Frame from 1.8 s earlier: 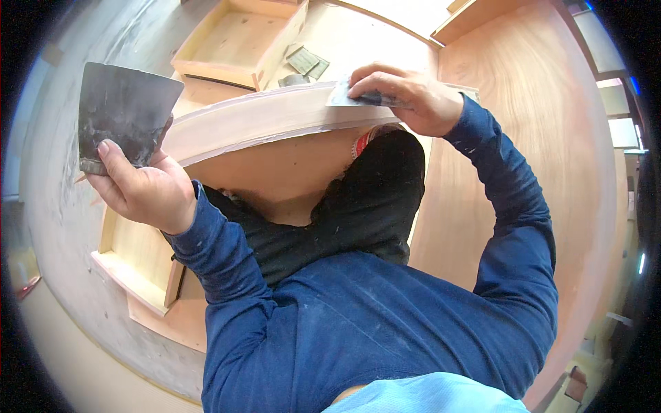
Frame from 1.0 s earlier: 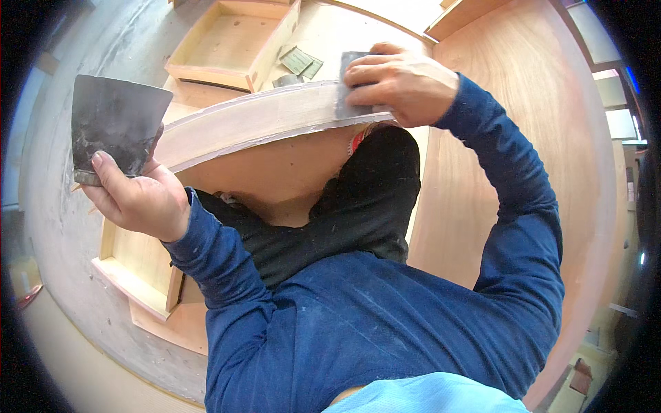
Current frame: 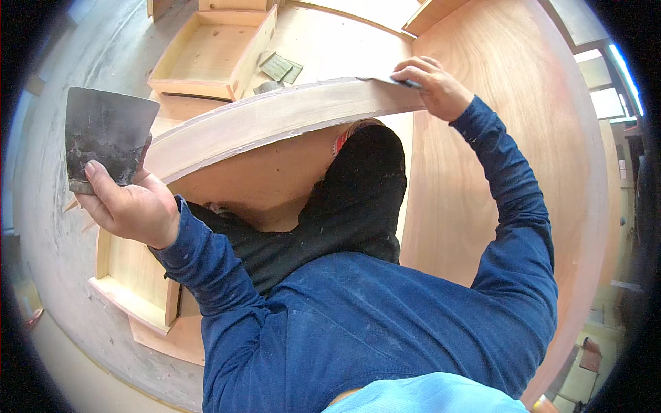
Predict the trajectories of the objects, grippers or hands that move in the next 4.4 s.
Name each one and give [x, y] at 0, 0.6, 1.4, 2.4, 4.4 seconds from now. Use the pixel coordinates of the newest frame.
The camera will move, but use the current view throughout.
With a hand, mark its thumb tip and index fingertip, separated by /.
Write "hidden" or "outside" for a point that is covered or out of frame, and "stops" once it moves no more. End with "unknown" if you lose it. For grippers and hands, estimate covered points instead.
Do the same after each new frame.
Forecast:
dark metal putty scraper: [106, 138] [106, 137] [112, 140] [110, 149] [206, 97]
gray metal putty scraper: [390, 81] [375, 87] [400, 102] [378, 109] [324, 131]
left hand: [110, 155]/[90, 154] [118, 149]/[80, 160] [120, 149]/[97, 148] [115, 169]/[97, 163] [193, 118]/[173, 101]
right hand: [428, 83]/[398, 77] [394, 96]/[366, 101] [432, 106]/[398, 104] [392, 122]/[368, 129] [342, 129]/[335, 116]

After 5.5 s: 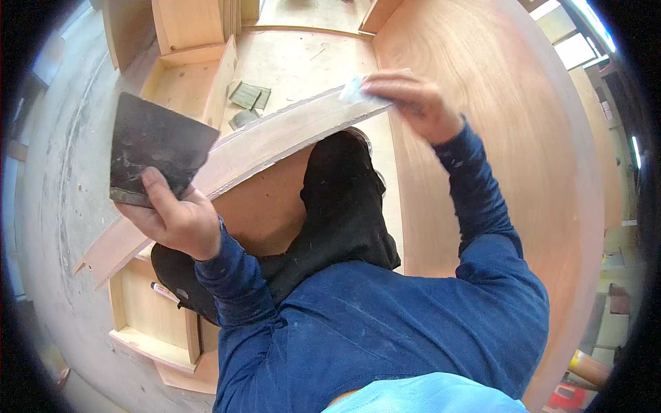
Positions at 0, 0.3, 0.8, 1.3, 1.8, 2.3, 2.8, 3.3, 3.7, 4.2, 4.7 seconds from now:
dark metal putty scraper: [158, 150] [147, 158] [144, 159] [149, 156] [153, 155] [155, 153] stops
gray metal putty scraper: [364, 91] [382, 81] [406, 64] [369, 89] [421, 78] [392, 77] [380, 87] [424, 79] [392, 86] [404, 72] [403, 85]
left hand: [159, 166]/[137, 159] [134, 176]/[116, 168] [130, 177]/[114, 165] [148, 169]/[120, 167] [139, 171]/[119, 162] [140, 171]/[120, 160] [140, 169]/[124, 159] [142, 170]/[124, 160] [143, 167]/[123, 157] [148, 166]/[123, 162] [145, 171]/[128, 159]
right hand: [392, 100]/[366, 93] [401, 81]/[381, 75] [419, 69]/[398, 66] [391, 92]/[361, 100] [437, 84]/[412, 85] [410, 82]/[388, 80] [408, 85]/[379, 90] [444, 85]/[418, 84] [414, 91]/[392, 90] [429, 78]/[403, 74] [423, 88]/[397, 93]

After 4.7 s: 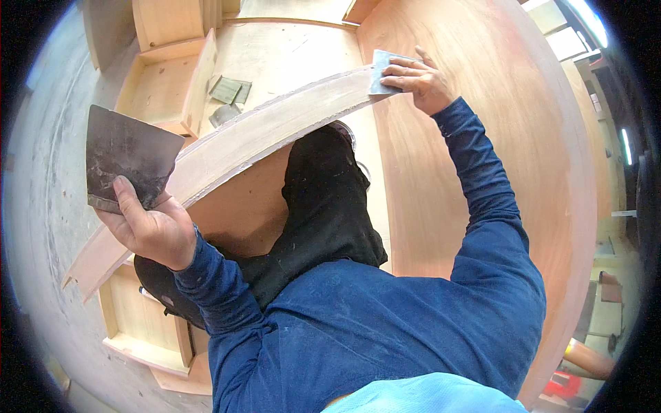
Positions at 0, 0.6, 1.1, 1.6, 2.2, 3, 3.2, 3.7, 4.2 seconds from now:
dark metal putty scraper: [129, 158] [197, 133] [156, 161] [122, 165] [136, 156] [176, 141] [190, 164] [177, 149] [151, 166]
gray metal putty scraper: [389, 73] [365, 44] [219, 134] [262, 115] [276, 85] [250, 117] [286, 83] [251, 105] [260, 73]
left hand: [115, 178]/[99, 166] [179, 161]/[157, 145] [161, 171]/[139, 172] [133, 176]/[103, 182] [143, 176]/[115, 177] [186, 161]/[160, 149] [183, 168]/[163, 148] [186, 157]/[154, 153] [159, 180]/[130, 179]
right hand: [411, 76]/[383, 81] [378, 67]/[371, 35] [221, 143]/[197, 123] [286, 124]/[266, 111] [289, 93]/[280, 85] [274, 116]/[272, 96] [304, 90]/[297, 74] [271, 127]/[269, 92] [264, 110]/[256, 91]

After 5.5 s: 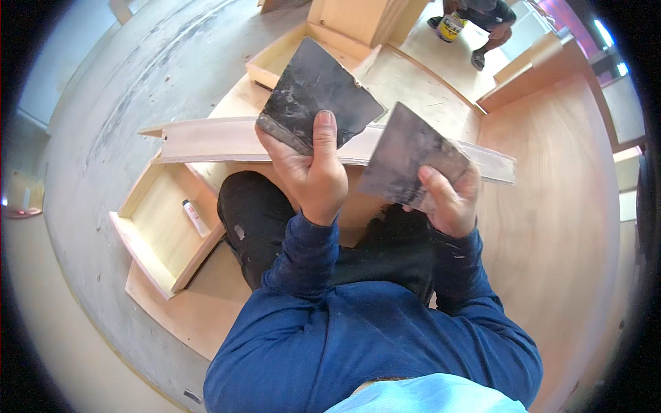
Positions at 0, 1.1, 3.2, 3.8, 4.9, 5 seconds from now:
dark metal putty scraper: [315, 97] [332, 108] [336, 129] [294, 127] [297, 117] [299, 116]
gray metal putty scraper: [413, 157] [431, 135] [228, 107] [200, 112] [198, 120] [194, 119]
left hand: [323, 111]/[282, 104] [329, 118]/[310, 97] [348, 156]/[290, 122] [313, 145]/[249, 120] [315, 138]/[255, 110] [314, 139]/[259, 111]
right hand: [427, 169]/[430, 146] [446, 149]/[445, 128] [250, 102]/[209, 102] [220, 101]/[187, 124] [216, 102]/[190, 121] [214, 102]/[189, 123]

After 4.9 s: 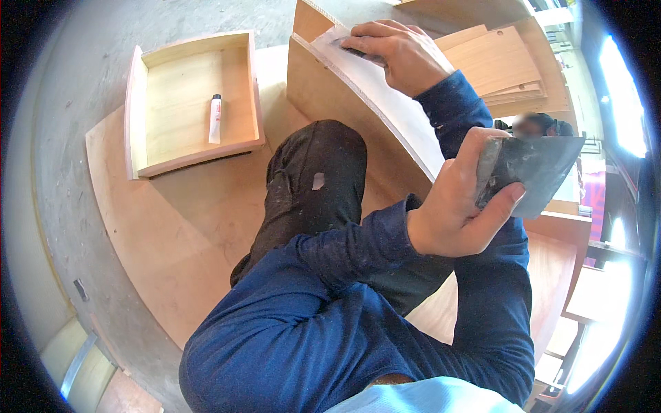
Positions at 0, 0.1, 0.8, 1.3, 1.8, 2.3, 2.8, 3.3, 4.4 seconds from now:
dark metal putty scraper: [527, 173] [528, 175] [526, 176] [524, 176] [522, 172] [519, 169] [517, 164] [519, 168] [390, 69]
gray metal putty scraper: [353, 46] [352, 42] [358, 33] [352, 40] [353, 39] [348, 41] [342, 45] [345, 49] [472, 66]
left hand: [514, 188]/[507, 137] [513, 189]/[508, 139] [510, 190]/[506, 142] [512, 192]/[507, 142] [512, 189]/[503, 133] [505, 183]/[497, 135] [504, 181]/[496, 130] [505, 181]/[496, 132] [396, 84]/[359, 56]
right hand: [383, 51]/[348, 40] [381, 49]/[347, 40] [378, 37]/[347, 27] [384, 45]/[345, 35] [379, 51]/[339, 38] [375, 50]/[333, 39] [366, 52]/[330, 43] [381, 53]/[342, 44] [481, 106]/[479, 44]

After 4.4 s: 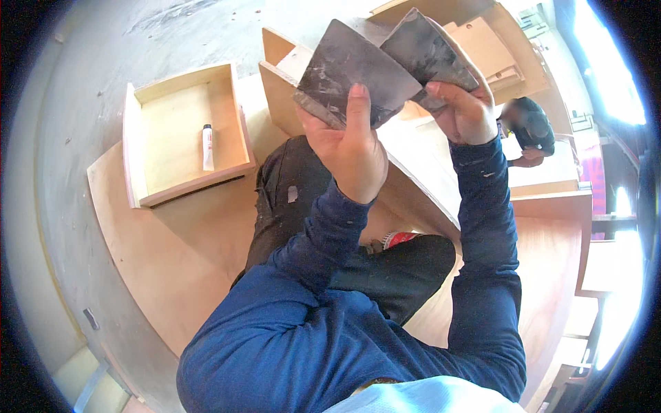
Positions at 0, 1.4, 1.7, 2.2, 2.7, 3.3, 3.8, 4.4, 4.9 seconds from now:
dark metal putty scraper: [353, 75] [356, 76] [372, 77] [348, 76] [355, 78] [389, 96] [389, 96] [388, 90] [413, 96]
gray metal putty scraper: [429, 57] [430, 121] [431, 116] [447, 105] [415, 117] [484, 125] [451, 133] [441, 162] [443, 150]
left hand: [360, 87]/[324, 68] [360, 88]/[319, 80] [380, 94]/[342, 78] [348, 87]/[315, 71] [355, 96]/[322, 85] [371, 104]/[360, 84] [378, 105]/[345, 79] [379, 102]/[333, 77] [406, 115]/[382, 96]
right hand: [444, 93]/[431, 35] [446, 115]/[437, 103] [447, 109]/[438, 99] [474, 111]/[461, 96] [432, 121]/[423, 113] [496, 136]/[497, 124] [444, 142]/[450, 121] [443, 167]/[444, 154] [448, 153]/[447, 137]

